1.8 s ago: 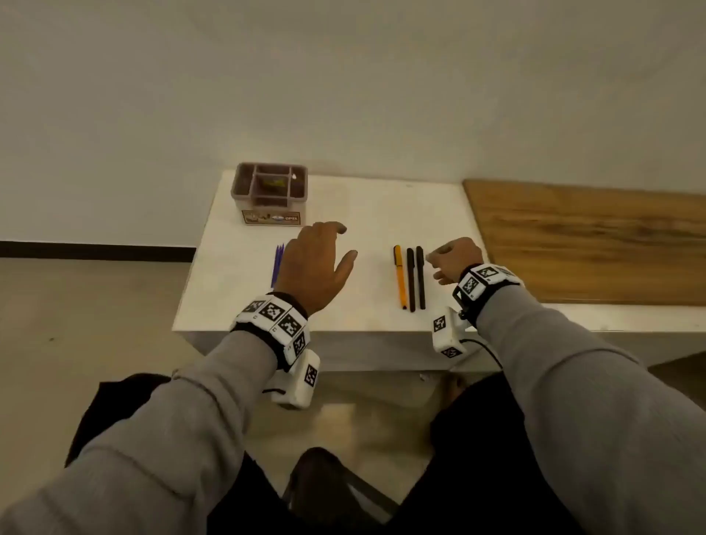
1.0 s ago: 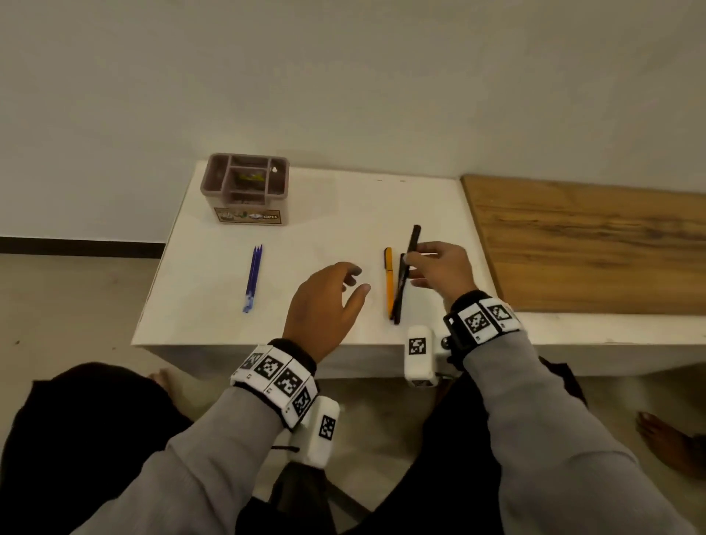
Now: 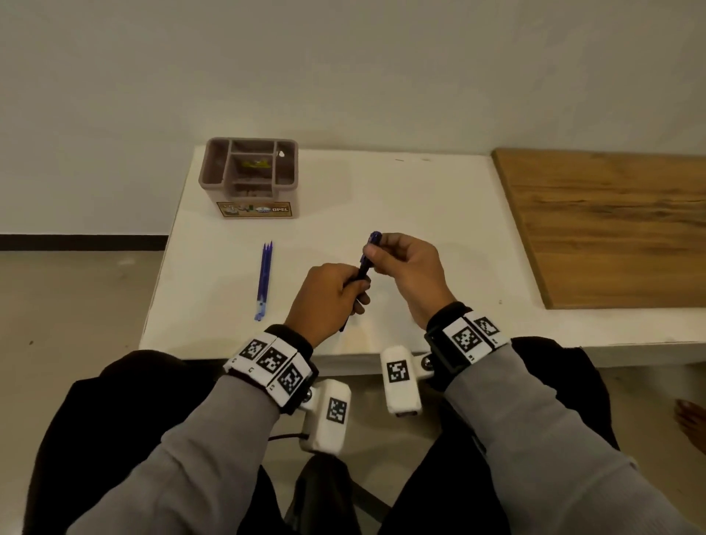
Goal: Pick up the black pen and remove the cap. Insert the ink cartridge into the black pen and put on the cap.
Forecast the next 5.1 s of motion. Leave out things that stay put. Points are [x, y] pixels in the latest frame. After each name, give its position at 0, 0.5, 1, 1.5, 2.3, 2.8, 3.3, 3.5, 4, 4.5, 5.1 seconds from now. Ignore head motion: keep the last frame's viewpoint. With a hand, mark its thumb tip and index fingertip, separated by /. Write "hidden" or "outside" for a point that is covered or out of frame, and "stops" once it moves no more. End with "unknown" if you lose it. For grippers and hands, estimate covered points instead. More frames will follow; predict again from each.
black pen cap: [372, 245] [375, 237] [378, 230] [370, 229] [444, 199] [402, 278] [388, 253] stops
black and blue pen tip section: hidden hidden hidden hidden [371, 241] [358, 235] [367, 233] [366, 237] [365, 237] [363, 233] [422, 197]
left hand: [362, 278]/[369, 286] [362, 270]/[374, 267] [368, 267]/[381, 267] [360, 266]/[373, 266] [359, 273]/[371, 276] [354, 267]/[363, 266] [359, 263]/[371, 265] [361, 265]/[373, 267] [361, 266]/[373, 267] [360, 266]/[371, 262] [358, 271]/[370, 267]
right hand: [368, 250]/[369, 243] [365, 236]/[365, 232] [371, 242]/[367, 222] [369, 237]/[362, 223] [438, 199]/[441, 183] [382, 256]/[396, 253] [371, 228]/[358, 226] [372, 225]/[362, 223] [369, 229]/[361, 223] [368, 233]/[360, 228] [428, 198]/[432, 186]

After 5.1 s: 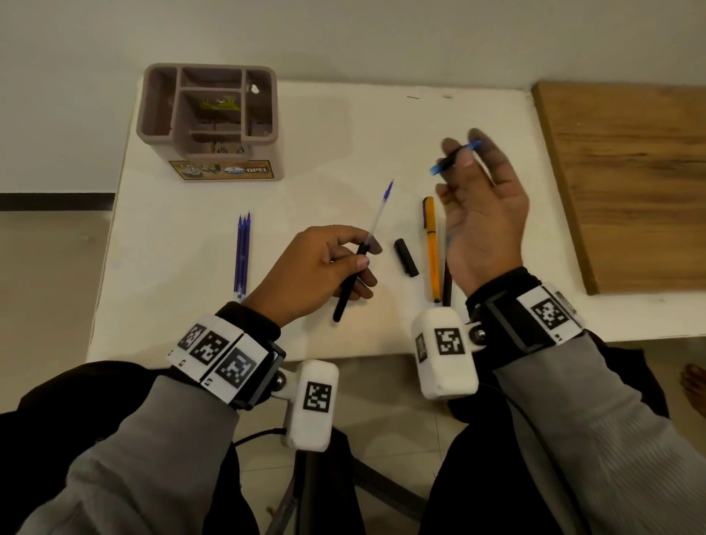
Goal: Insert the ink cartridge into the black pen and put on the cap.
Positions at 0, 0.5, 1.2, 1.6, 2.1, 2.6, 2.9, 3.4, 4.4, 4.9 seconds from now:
black pen barrel: [350, 281] [345, 278] [343, 278] [325, 268] [185, 283] [219, 279] [221, 275] [299, 276] [330, 271] [332, 271]
black and blue pen tip section: [455, 157] [400, 261] [402, 255] stops
clear empty ink cartridge: [378, 214] [364, 211] [436, 136] [435, 139] stops
blue ink cartridge: [246, 259] [246, 259] [246, 259] [246, 259] [246, 259] [259, 263] [276, 248] [379, 179] [346, 216] [349, 215]
left hand: [362, 257]/[377, 251] [354, 251]/[367, 247] [355, 249]/[361, 247] [337, 238]/[343, 238] [193, 245]/[201, 246] [231, 244]/[238, 246] [231, 240]/[240, 246] [317, 256]/[328, 247] [344, 250]/[354, 236] [345, 248]/[357, 228]
right hand: [460, 157]/[466, 139] [382, 235]/[397, 230] [423, 121]/[439, 131] [390, 130]/[403, 140] [230, 229]/[255, 236] [243, 231]/[268, 227] [250, 226]/[277, 207] [406, 158]/[398, 166] [412, 221]/[416, 226] [390, 246]/[401, 243]

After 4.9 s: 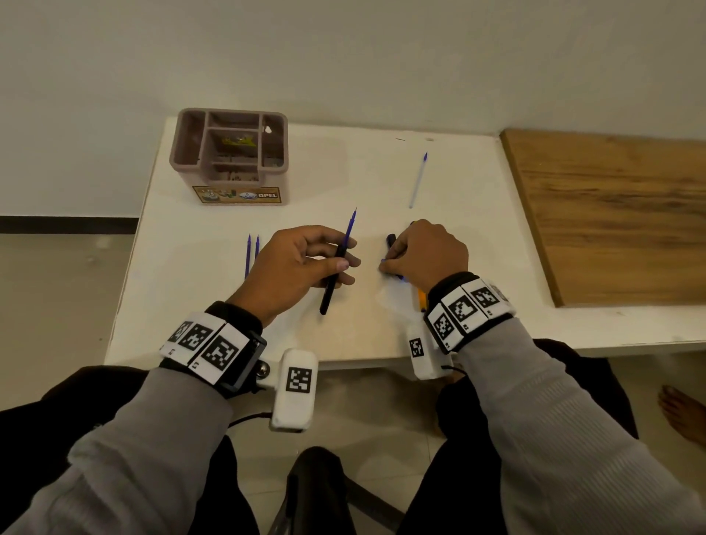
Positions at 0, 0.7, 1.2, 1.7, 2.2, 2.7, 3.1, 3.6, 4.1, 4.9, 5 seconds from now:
black pen barrel: [332, 281] [334, 285] [331, 289] [331, 283] [335, 280] [341, 279] [339, 279] [349, 283] [335, 286] [329, 276] [326, 271]
black pen cap: [392, 242] [392, 242] [392, 242] [392, 242] [392, 242] [392, 242] [392, 242] [392, 242] [397, 255] [353, 220] [352, 217]
black and blue pen tip section: [395, 272] [375, 202] [374, 203] [355, 231] [353, 229] [364, 232] [362, 237] [368, 233] [355, 242] hidden hidden
left hand: [344, 262]/[353, 245] [346, 268]/[357, 253] [344, 270]/[356, 255] [344, 262]/[343, 232] [344, 258]/[357, 246] [348, 259]/[362, 251] [349, 260]/[361, 250] [355, 264]/[369, 253] [350, 274]/[350, 261] [342, 258]/[346, 245] [339, 252]/[333, 225]
right hand: [381, 264]/[391, 262] [389, 185]/[379, 190] [388, 188]/[380, 191] [358, 219]/[355, 215] [349, 227]/[339, 210] [359, 225]/[351, 218] [369, 225]/[353, 217] [370, 229]/[361, 223] [384, 254]/[405, 243] [358, 218]/[357, 205] [359, 215]/[358, 201]

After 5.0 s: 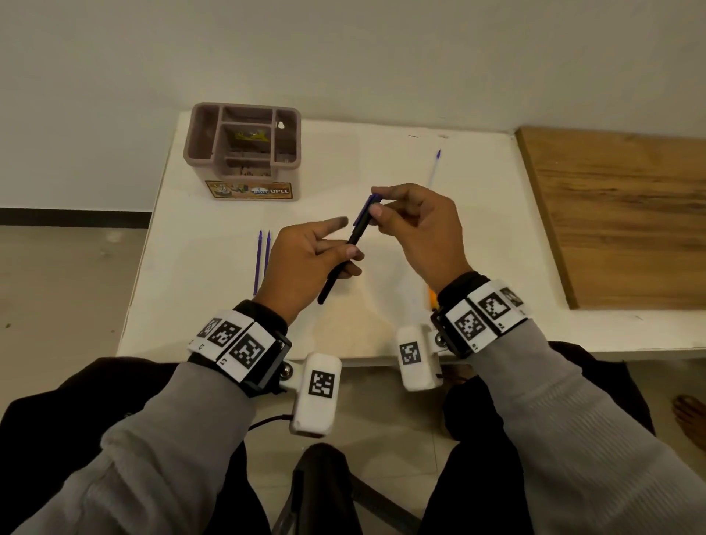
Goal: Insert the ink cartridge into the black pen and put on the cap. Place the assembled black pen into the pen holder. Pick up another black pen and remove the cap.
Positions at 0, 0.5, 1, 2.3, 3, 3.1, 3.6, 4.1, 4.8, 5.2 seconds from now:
black pen barrel: [340, 266] [348, 210] [187, 83] [216, 119] stops
black pen cap: [367, 211] [362, 154] [175, 23] [216, 86] stops
black pen barrel: hidden hidden hidden [455, 276] [379, 265] [379, 265] [356, 265] [368, 279] [369, 277] [373, 274]
black pen cap: hidden hidden hidden [452, 227] [394, 208] [414, 190] [407, 264] [400, 265] stops
black and blue pen tip section: hidden hidden hidden hidden hidden [392, 222] [362, 213] [381, 235] [381, 233] [384, 227]
left hand: [353, 247]/[347, 219] [348, 234]/[340, 208] [295, 224]/[301, 232] [363, 257]/[368, 257] [381, 248]/[387, 253] [385, 251]/[393, 256] [366, 238]/[372, 244] [380, 257]/[381, 266] [374, 250]/[384, 261] [375, 250]/[386, 259]
right hand: [374, 208]/[373, 194] [351, 174]/[368, 138] [184, 52]/[181, 5] [445, 234]/[453, 241] [390, 219]/[382, 212] [420, 191]/[411, 180] [398, 261]/[412, 255] [379, 221]/[384, 234] [386, 216]/[378, 216] [385, 219]/[378, 208]

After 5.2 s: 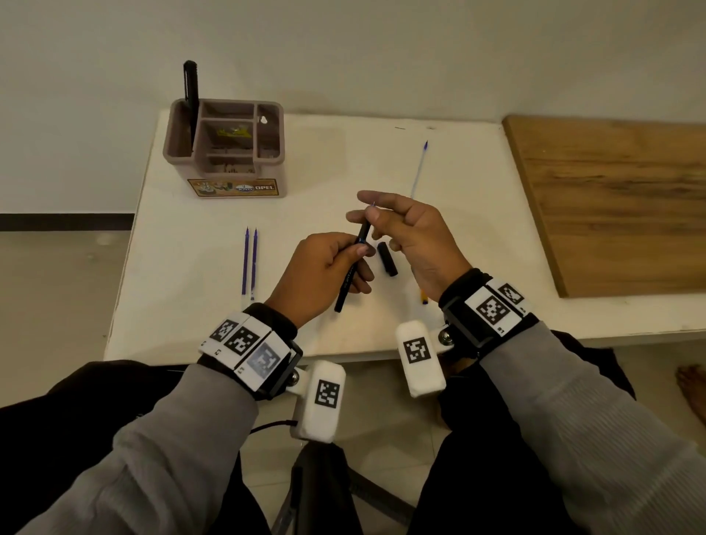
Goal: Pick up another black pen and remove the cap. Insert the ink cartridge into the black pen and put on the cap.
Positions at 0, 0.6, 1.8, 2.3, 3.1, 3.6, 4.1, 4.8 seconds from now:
black pen barrel: [352, 270] [351, 272] [343, 292] [333, 282] [341, 287] [339, 290] [328, 287] [264, 270]
black and blue pen tip section: [367, 222] [366, 226] [402, 190] [392, 257] stops
clear empty ink cartridge: hidden hidden [362, 242] [343, 230] [362, 238] [434, 149] [421, 174] [421, 172]
left hand: [360, 245]/[372, 254] [360, 248]/[370, 255] [354, 257]/[368, 266] [342, 247]/[352, 249] [356, 255]/[366, 255] [354, 252]/[361, 248] [352, 244]/[358, 243] [202, 250]/[213, 256]
right hand: [369, 214]/[362, 203] [377, 216]/[366, 207] [398, 191]/[400, 184] [381, 256]/[398, 245] [366, 225]/[364, 226] [436, 122]/[437, 132] [429, 144]/[434, 159] [238, 242]/[265, 254]

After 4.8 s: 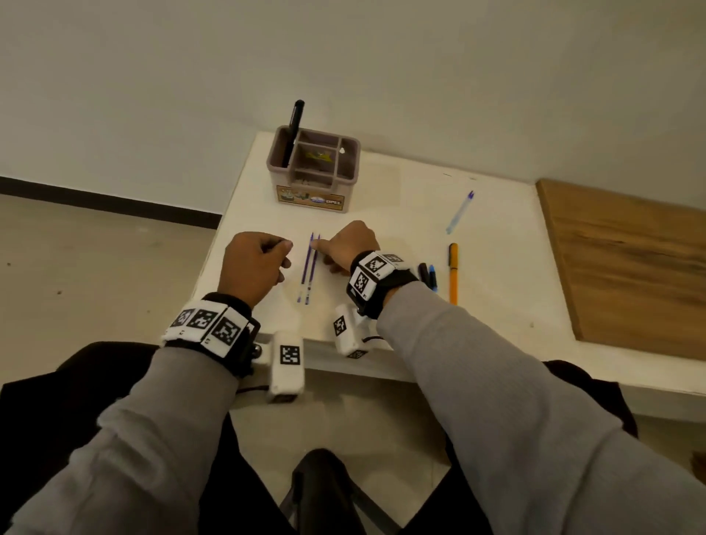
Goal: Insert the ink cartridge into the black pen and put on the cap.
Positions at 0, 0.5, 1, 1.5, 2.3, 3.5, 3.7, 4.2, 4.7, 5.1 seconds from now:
black pen barrel: [330, 264] [295, 247] [374, 275] [371, 285] [380, 283] [384, 284] [385, 284] [395, 280] [399, 278] [392, 278]
black and blue pen tip section: [432, 277] [432, 277] [432, 277] [433, 278] [434, 280] [442, 218] [418, 241] [416, 243] [426, 240] [424, 247]
blue ink cartridge: [312, 269] [361, 274] [438, 224] [399, 246] [403, 247] [412, 249] hidden hidden hidden hidden
left hand: [286, 239]/[291, 246] [307, 240]/[315, 244] [384, 265]/[393, 263] [390, 263]/[397, 260] [398, 262]/[402, 261] [404, 263]/[410, 261] [404, 263]/[410, 260] [410, 263]/[414, 250] [413, 263]/[423, 257] [409, 258]/[422, 257]
right hand: [307, 240]/[325, 255] [341, 255]/[366, 254] [458, 212]/[452, 215] [401, 243]/[400, 248] [426, 269]/[435, 273] [451, 217]/[450, 212] [425, 236]/[422, 232] [418, 235]/[419, 231] [421, 239]/[416, 231] [424, 232]/[408, 230]

